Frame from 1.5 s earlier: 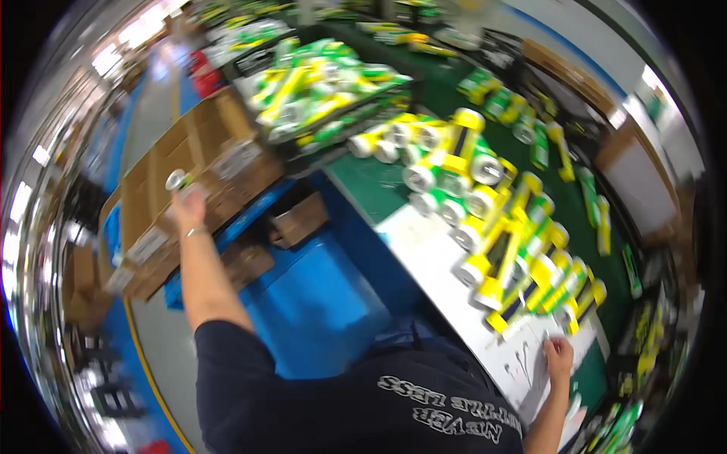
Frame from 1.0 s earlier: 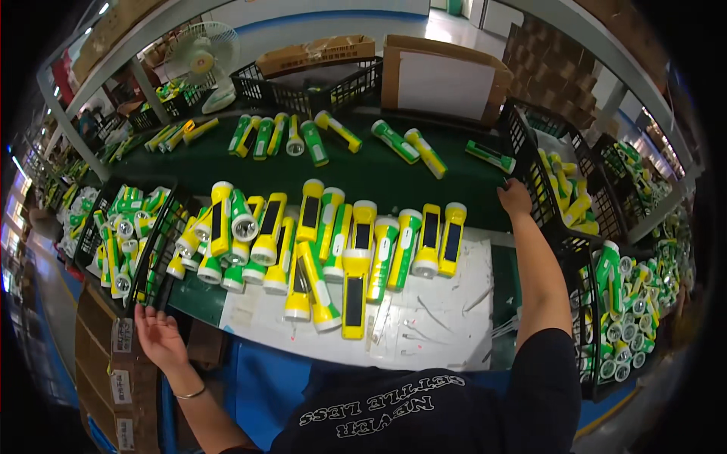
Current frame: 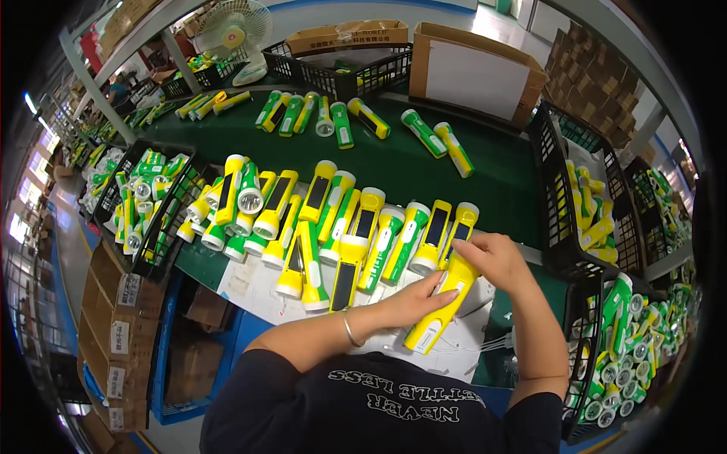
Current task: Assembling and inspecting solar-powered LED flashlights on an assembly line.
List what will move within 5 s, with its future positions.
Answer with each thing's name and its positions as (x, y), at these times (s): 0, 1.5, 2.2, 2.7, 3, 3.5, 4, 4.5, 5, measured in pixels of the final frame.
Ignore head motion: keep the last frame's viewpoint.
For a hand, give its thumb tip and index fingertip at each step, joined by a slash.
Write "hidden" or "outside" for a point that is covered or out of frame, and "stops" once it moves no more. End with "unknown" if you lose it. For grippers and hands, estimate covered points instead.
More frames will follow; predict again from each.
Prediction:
green and yellow solar flashlight: (444, 300) (398, 291) (402, 318) (397, 319) (397, 306) (414, 306) (414, 308) (406, 298) (448, 289)
white charging cable: (426, 326) (426, 326) (426, 331) (426, 335) (426, 338) (451, 335) (450, 337) (446, 324) (449, 329)
left hand: (453, 292)/(455, 282) (388, 264)/(411, 276) (398, 331)/(404, 303) (384, 347)/(390, 313) (399, 334)/(396, 294) (413, 333)/(410, 290) (411, 331)/(408, 291) (407, 317)/(410, 284) (424, 331)/(418, 266)
right hand: (460, 245)/(472, 258) (389, 385)/(407, 383) (432, 329)/(439, 290) (428, 328)/(436, 287) (420, 310)/(426, 303) (437, 316)/(435, 319) (433, 317)/(434, 322) (438, 329)/(447, 316) (453, 327)/(468, 304)

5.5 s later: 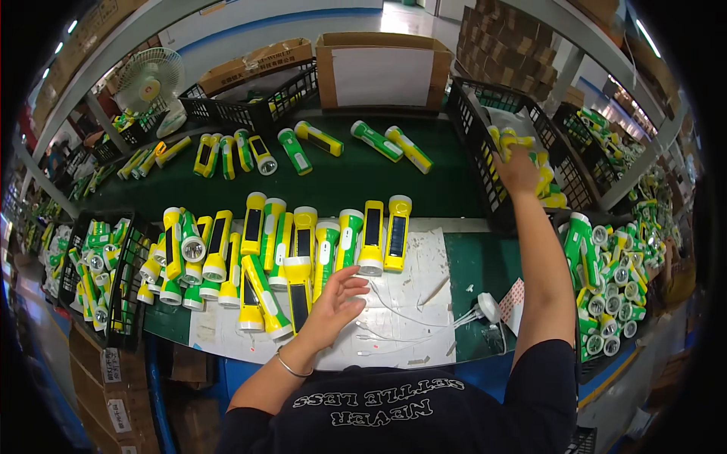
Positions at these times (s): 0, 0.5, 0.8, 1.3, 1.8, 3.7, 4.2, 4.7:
green and yellow solar flashlight: (409, 149) (422, 154) (387, 256) (378, 303) (387, 316) (359, 311) (358, 321) (365, 323)
small metal pick tool: hidden hidden hidden (399, 314) hidden hidden (383, 304) hidden
left hand: (363, 307)/(356, 271) (372, 293)/(374, 272) (371, 248)/(393, 249) (371, 276)/(387, 284) (378, 284)/(398, 286) (355, 283)/(374, 283) (373, 302)/(371, 291) (333, 338)/(336, 313)
right hand: (492, 159)/(506, 155) (429, 172)/(432, 180) (399, 302)/(404, 300) (408, 324)/(406, 326) (382, 347)/(378, 341) (389, 371)/(400, 368) (388, 315)/(412, 319) (420, 329)/(417, 281)

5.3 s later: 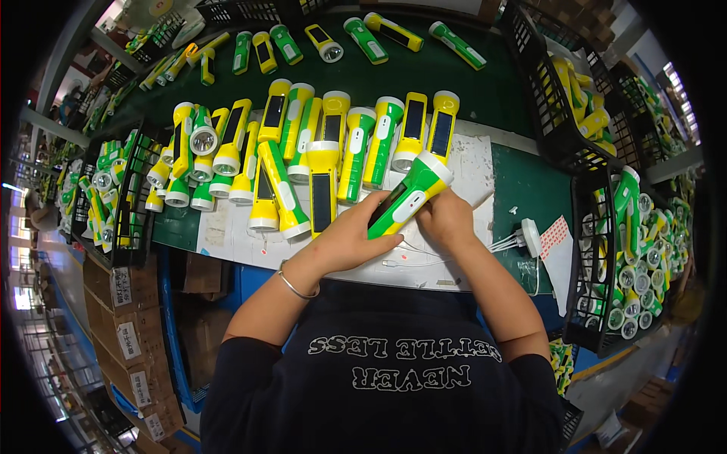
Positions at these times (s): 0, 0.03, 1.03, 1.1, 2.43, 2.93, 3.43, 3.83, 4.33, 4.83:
green and yellow solar flashlight: (400, 205) (398, 204) (587, 95) (583, 96) (414, 160) (420, 132) hidden hidden (373, 159) (375, 182)
white charging cable: (454, 238) (454, 238) (454, 238) (454, 238) (454, 238) (454, 238) (454, 238) (454, 238) (454, 238) (429, 210)
right hand: (417, 210)/(426, 200) (423, 205)/(430, 194) (682, 239)/(657, 75) (683, 242)/(660, 76) (461, 122)/(459, 136) (529, 98)/(507, 120) unknown

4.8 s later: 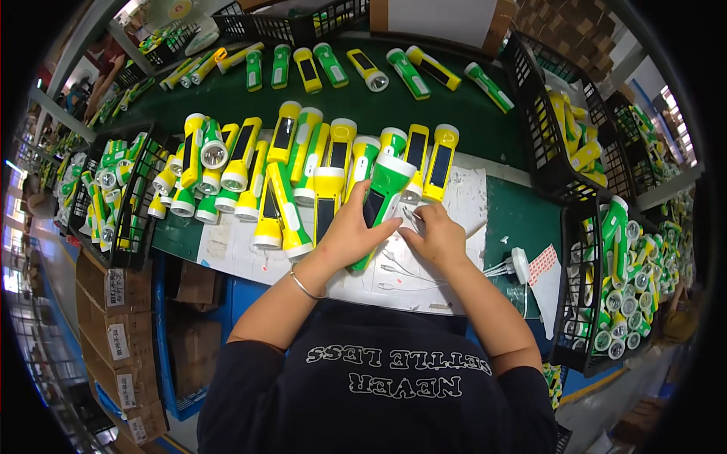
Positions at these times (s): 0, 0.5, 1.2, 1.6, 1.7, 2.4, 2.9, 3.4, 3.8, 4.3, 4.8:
green and yellow solar flashlight: (378, 211) (395, 229) (407, 231) (402, 226) (406, 232) (420, 224) (594, 147) hidden hidden hidden hidden
green and yellow solar flashlight: (488, 87) (488, 87) (488, 87) (488, 87) (488, 87) (488, 87) (488, 87) (504, 86) (455, 148) (421, 225) (421, 232)
white charging cable: (426, 239) (448, 248) (451, 257) (464, 251) (460, 260) (447, 256) stops
left hand: (397, 226)/(371, 182) (413, 243)/(390, 201) (415, 247)/(400, 206) (402, 216)/(405, 199) (404, 217)/(414, 207) (420, 203)/(431, 206) (402, 199)/(419, 186) (401, 200)/(410, 187) (428, 167)/(433, 165) (418, 194)/(428, 206) (419, 202)/(430, 211)
right hand: (409, 227)/(417, 218) (427, 229)/(427, 230) (428, 236)/(432, 243) (441, 248)/(447, 243) (444, 248)/(450, 240) (412, 270)/(410, 267) (572, 144)/(584, 159) (495, 121)/(508, 124) (459, 198)/(462, 200) (440, 252)/(440, 256) (452, 255)/(452, 257)

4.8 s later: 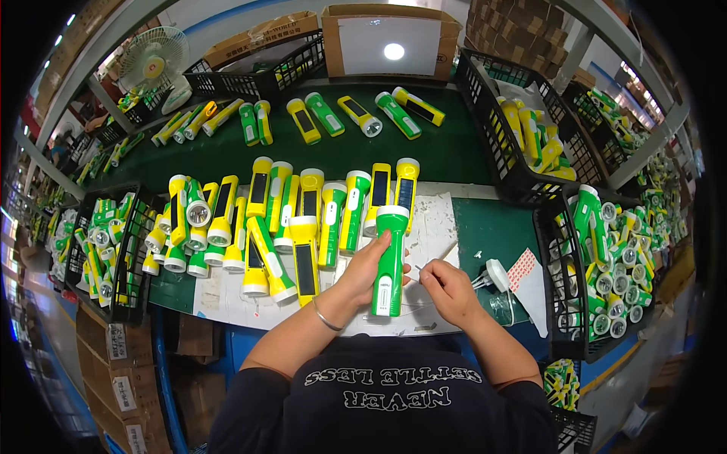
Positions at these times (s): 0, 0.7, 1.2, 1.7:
green and yellow solar flashlight: (389, 261) (387, 258) (367, 243) (375, 265)
small metal pick tool: (419, 269) (394, 276) hidden hidden
left hand: (386, 234)/(399, 241) (383, 232)/(397, 229) (360, 222)/(376, 219) (392, 264)/(385, 237)
right hand: (424, 276)/(425, 279) (403, 284)/(410, 279) (385, 337)/(398, 334) (413, 251)/(423, 240)

